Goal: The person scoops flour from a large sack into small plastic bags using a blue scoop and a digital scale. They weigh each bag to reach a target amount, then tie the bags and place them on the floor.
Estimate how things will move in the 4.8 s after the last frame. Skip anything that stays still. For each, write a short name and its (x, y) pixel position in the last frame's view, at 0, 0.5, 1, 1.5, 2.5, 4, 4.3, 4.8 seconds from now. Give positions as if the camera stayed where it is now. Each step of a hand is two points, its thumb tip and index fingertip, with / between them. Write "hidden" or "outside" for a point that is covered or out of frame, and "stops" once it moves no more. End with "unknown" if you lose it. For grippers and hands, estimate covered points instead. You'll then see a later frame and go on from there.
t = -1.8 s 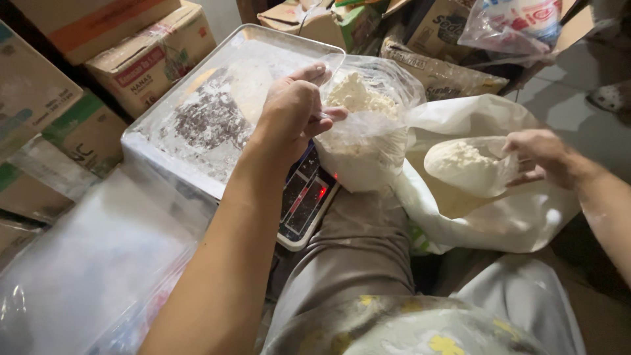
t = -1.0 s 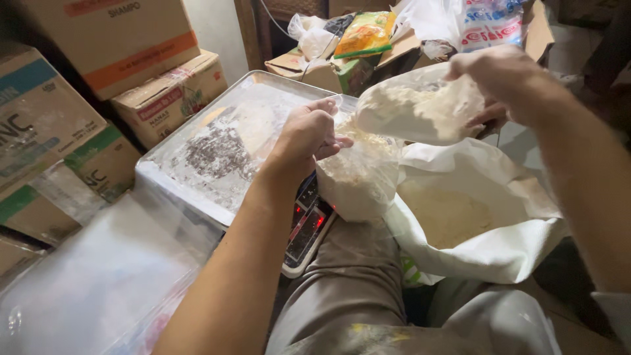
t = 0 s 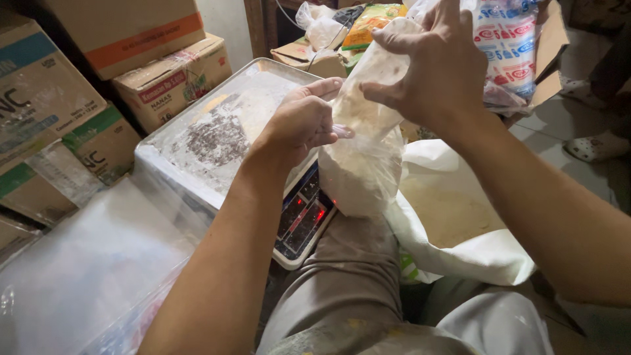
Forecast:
clear plastic bag of flour: (361, 170) (362, 169) (353, 164) (351, 152) (358, 151) (351, 153) (353, 154) (356, 151)
translucent plastic pouring bag: (377, 79) (380, 72) (388, 60) (394, 44) (422, 37) hidden hidden hidden
left hand: (328, 118)/(345, 83) (330, 117)/(338, 78) (329, 97)/(344, 51) (336, 64)/(352, 13) (323, 71)/(330, 36) (316, 79)/(329, 60) (317, 84)/(322, 73) (327, 65)/(319, 95)
right hand: (367, 92)/(383, 35) (375, 79)/(399, 15) (385, 68)/(416, 21) (391, 70)/(420, 18) (431, 42)/outside (405, 98)/(401, 115) (393, 104)/(392, 114) (432, 76)/(425, 80)

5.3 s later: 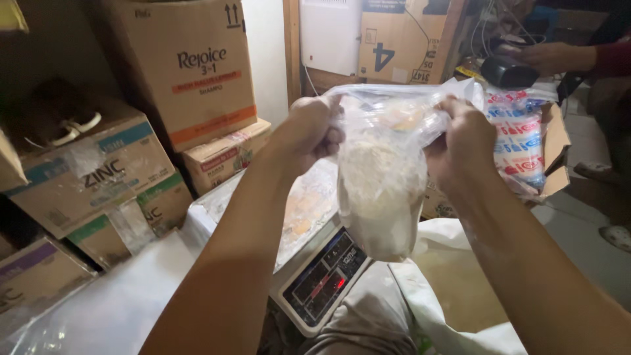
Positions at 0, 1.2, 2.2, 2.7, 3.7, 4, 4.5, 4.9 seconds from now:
clear plastic bag of flour: (383, 177) (280, 160) (292, 163) (296, 161) (294, 172) stops
left hand: (338, 97)/(340, 114) (225, 95)/(231, 110) (246, 86)/(254, 117) (216, 145)/(246, 159) (192, 196)/(197, 199) (116, 259)/(115, 260) outside outside
right hand: (443, 98)/(439, 94) (301, 82)/(296, 87) (309, 74)/(309, 70) (329, 58)/(334, 75) (259, 132)/(255, 119) (80, 258)/(81, 238) (13, 354)/(20, 342) outside

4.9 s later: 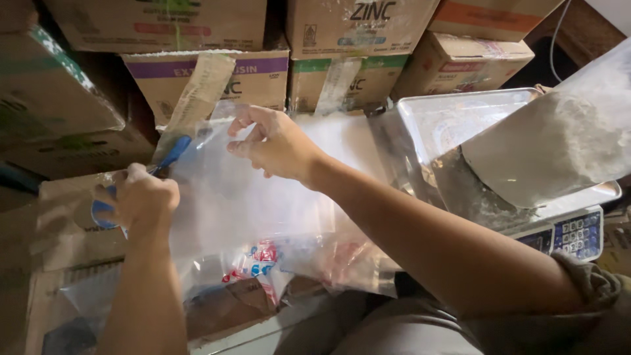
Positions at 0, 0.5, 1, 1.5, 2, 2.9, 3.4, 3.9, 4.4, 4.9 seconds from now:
blue plastic scoop: (126, 195) (122, 191) (123, 182) (202, 146) (405, 157) outside outside outside (568, 334) (580, 344)
left hand: (163, 188)/(143, 174) (143, 184)/(140, 174) (144, 171)/(142, 166) (224, 130)/(226, 122) (396, 141)/(400, 136) outside (628, 329)/(617, 304) (606, 325)/(590, 301) (620, 345)/(580, 285) outside/(608, 312)
right hand: (232, 149)/(234, 139) (233, 155)/(239, 145) (243, 154)/(247, 144) (293, 142)/(302, 100) (413, 172)/(437, 116) outside outside outside outside/(560, 349) outside

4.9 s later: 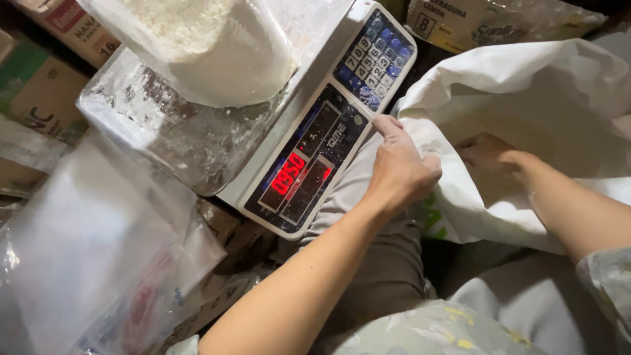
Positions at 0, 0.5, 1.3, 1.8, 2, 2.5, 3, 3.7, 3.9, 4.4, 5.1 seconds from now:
clear plastic bag of flour: (202, 44) (202, 44) (202, 44) (202, 44) (202, 44) outside outside outside stops
blue plastic scoop: (446, 132) (449, 139) (497, 121) outside outside outside outside outside outside outside outside
left hand: (429, 151)/(394, 121) (420, 136)/(395, 105) (424, 134)/(408, 113) outside unknown
right hand: (455, 154)/(448, 155) (482, 146)/(477, 144) (554, 124)/(552, 127) outside outside unknown

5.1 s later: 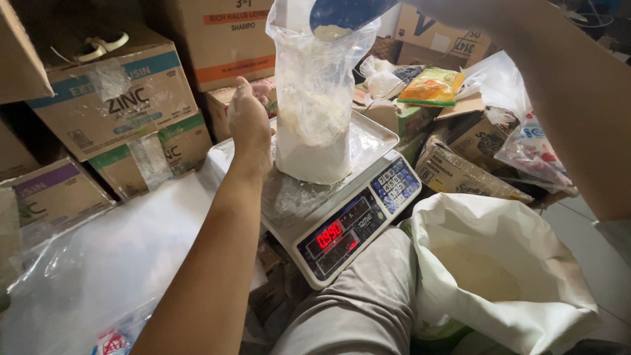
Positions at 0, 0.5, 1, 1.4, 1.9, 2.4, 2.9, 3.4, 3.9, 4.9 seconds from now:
blue plastic scoop: (350, 12) (353, 6) (359, 9) (365, 11) (362, 32) (427, 120) (502, 239) (528, 260) (427, 225) (179, 219)
left hand: (240, 82)/(267, 91) (246, 83)/(272, 93) (250, 85)/(277, 96) (249, 86)/(278, 97) (256, 91)/(280, 102) (267, 134)/(285, 137) (283, 158)/(301, 164) (299, 170)/(314, 172) (281, 172)/(291, 174) (187, 220)/(200, 222)
right hand: (404, 15)/(422, 7) (413, 10)/(430, 4) (413, 12)/(432, 6) (414, 9)/(433, 4) (417, 43)/(416, 46) (468, 140)/(461, 145) (540, 261)/(537, 263) (557, 304)/(555, 286) (484, 261)/(470, 258) (214, 253)/(210, 221)

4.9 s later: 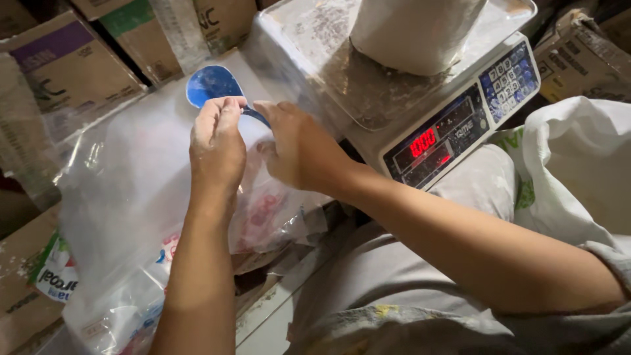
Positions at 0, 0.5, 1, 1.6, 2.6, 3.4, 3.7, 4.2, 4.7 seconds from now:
clear plastic bag of flour: (416, 30) (416, 30) outside outside outside outside outside outside (410, 22)
blue plastic scoop: (227, 95) (224, 31) stops
left hand: (229, 100)/(244, 104) (317, 13)/(309, 13) unknown
right hand: (265, 145)/(257, 104) (366, 43)/outside outside outside outside outside outside outside outside

